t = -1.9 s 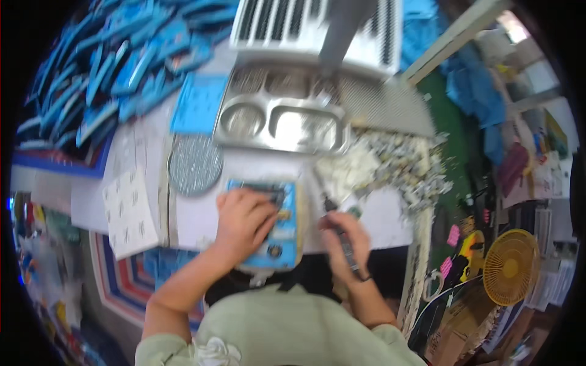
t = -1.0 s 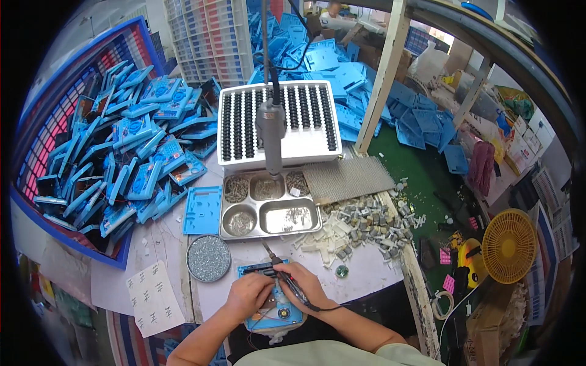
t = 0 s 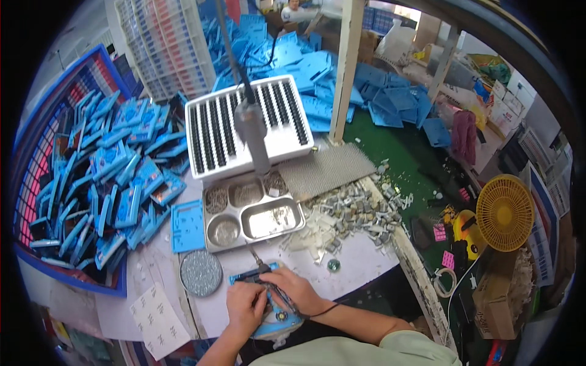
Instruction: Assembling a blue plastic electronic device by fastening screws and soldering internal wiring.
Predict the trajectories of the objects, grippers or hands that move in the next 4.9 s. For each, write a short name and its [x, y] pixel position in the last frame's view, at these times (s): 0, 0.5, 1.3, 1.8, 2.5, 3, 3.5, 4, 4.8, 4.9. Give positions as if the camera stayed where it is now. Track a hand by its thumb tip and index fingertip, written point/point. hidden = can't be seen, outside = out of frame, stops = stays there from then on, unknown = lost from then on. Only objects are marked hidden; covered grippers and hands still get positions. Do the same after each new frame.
black soldering iron: [270, 278] [329, 275] [354, 266] [354, 262] [350, 263] [350, 262] [350, 264] [362, 254] stops
left hand: [265, 295]/[262, 291] [268, 298]/[265, 295] [252, 304]/[251, 300] [265, 300]/[262, 295] [267, 300]/[265, 296] [264, 299]/[261, 295] [261, 294]/[259, 292] [263, 296]/[261, 292] [268, 299]/[265, 297] [268, 299]/[265, 297]
right hand: [274, 294]/[262, 281] [321, 285]/[323, 273] [349, 281]/[353, 269] [347, 268]/[354, 257] [344, 270]/[351, 258] [344, 271]/[351, 257] [343, 272]/[350, 259] [353, 262]/[364, 249] stops

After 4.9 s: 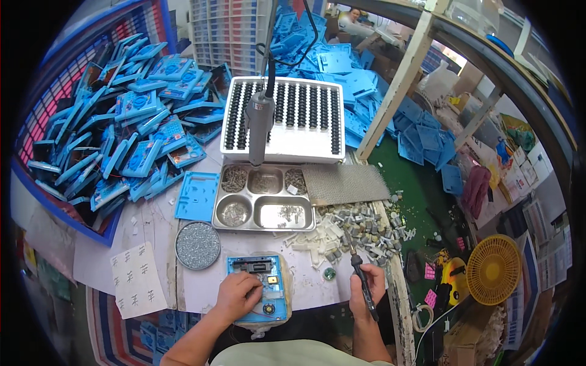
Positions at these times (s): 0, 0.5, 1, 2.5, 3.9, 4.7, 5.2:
black soldering iron: [360, 272] [366, 272] [371, 266] [363, 266] [337, 294] [318, 308] [316, 307]
right hand: [351, 276]/[362, 266] [360, 274]/[369, 268] [363, 271]/[374, 267] [354, 269]/[365, 263] [330, 302]/[341, 291] [311, 315]/[318, 305] [309, 314]/[316, 303]

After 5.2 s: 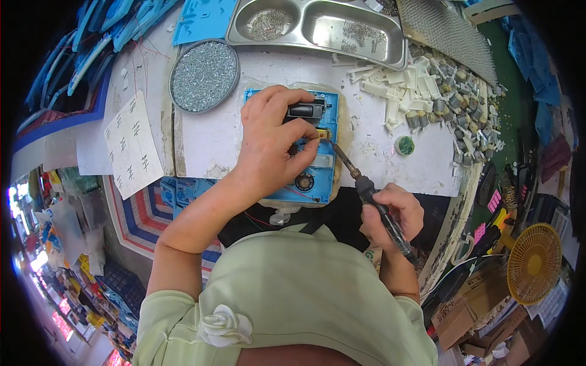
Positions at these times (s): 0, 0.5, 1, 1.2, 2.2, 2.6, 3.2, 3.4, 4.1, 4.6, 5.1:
right hand: [361, 205]/[377, 195] [360, 208]/[376, 197] [363, 207]/[380, 199] [364, 207]/[381, 198] [364, 199]/[381, 189] [360, 198]/[378, 188] [357, 199]/[373, 190] [360, 199]/[374, 191] [360, 201]/[377, 193] [365, 200]/[383, 191] [369, 197]/[389, 190]

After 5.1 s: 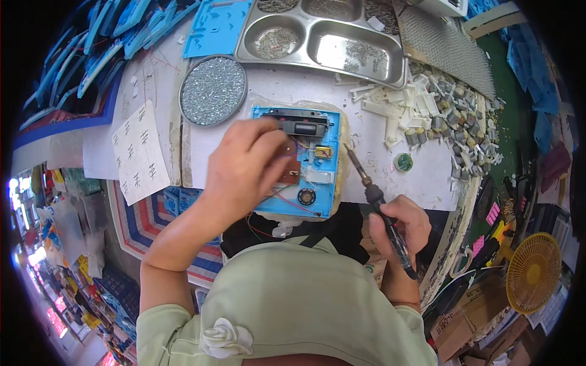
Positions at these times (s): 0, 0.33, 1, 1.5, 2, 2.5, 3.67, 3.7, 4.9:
black soldering iron: [381, 207] [383, 200] [369, 151] [314, 111] [309, 128] [309, 125] [366, 172] [377, 165] [356, 190]
left hand: [279, 156]/[283, 141] [283, 159]/[289, 140] [292, 148]/[295, 141] [295, 131]/[286, 118] [288, 139]/[288, 133] [291, 140]/[291, 134] [292, 148]/[288, 142] [295, 149]/[292, 144] [292, 147]/[286, 144]
right hand: [368, 211]/[387, 205] [372, 207]/[390, 200] [348, 171]/[366, 141] [303, 127]/[309, 98] [300, 147]/[304, 117] [303, 140]/[305, 115] [333, 166]/[350, 147] [347, 171]/[369, 155] [344, 196]/[354, 181]

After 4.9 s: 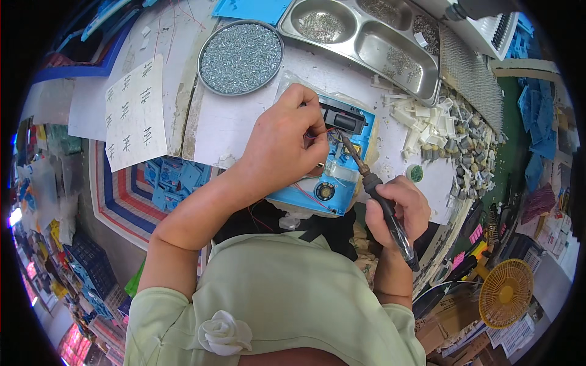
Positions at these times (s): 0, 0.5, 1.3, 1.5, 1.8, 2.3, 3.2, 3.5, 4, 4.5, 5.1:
black soldering iron: [380, 194] [378, 192] [381, 200] [381, 199] [382, 192] [379, 188] [387, 192] [391, 197] [395, 200] [382, 189] [378, 184]
right hand: [366, 198]/[382, 186] [363, 198]/[379, 184] [368, 204]/[380, 196] [369, 204]/[382, 194] [370, 194]/[382, 185] [366, 191]/[378, 179] [377, 196]/[389, 185] [382, 202]/[394, 191] [384, 206]/[397, 195] [372, 191]/[381, 182] [368, 183]/[377, 176]

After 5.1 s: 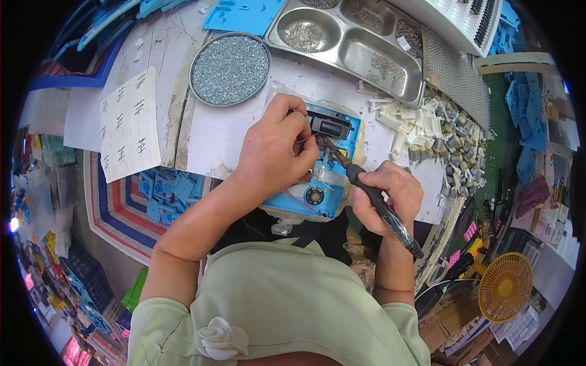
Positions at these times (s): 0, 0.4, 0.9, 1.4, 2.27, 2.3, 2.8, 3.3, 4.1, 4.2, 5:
black soldering iron: [366, 186] [367, 187] [380, 207] [384, 208] [413, 198] [412, 199] [354, 164] [403, 232] [373, 220] [373, 220] [391, 224]
left hand: [305, 139]/[303, 135] [305, 139]/[303, 135] [308, 137]/[303, 133] [306, 136]/[302, 130] [320, 182]/[330, 176] [320, 182]/[328, 175] [318, 170]/[317, 161] [307, 184]/[313, 180] stops
right hand: [356, 186]/[365, 178] [357, 189]/[367, 178] [369, 209]/[383, 199] [375, 211]/[389, 201] [402, 204]/[422, 190] [401, 205]/[422, 191] [339, 167]/[350, 144] [393, 234]/[407, 220] [360, 225]/[364, 214] [360, 224]/[364, 214] [383, 229]/[390, 216]

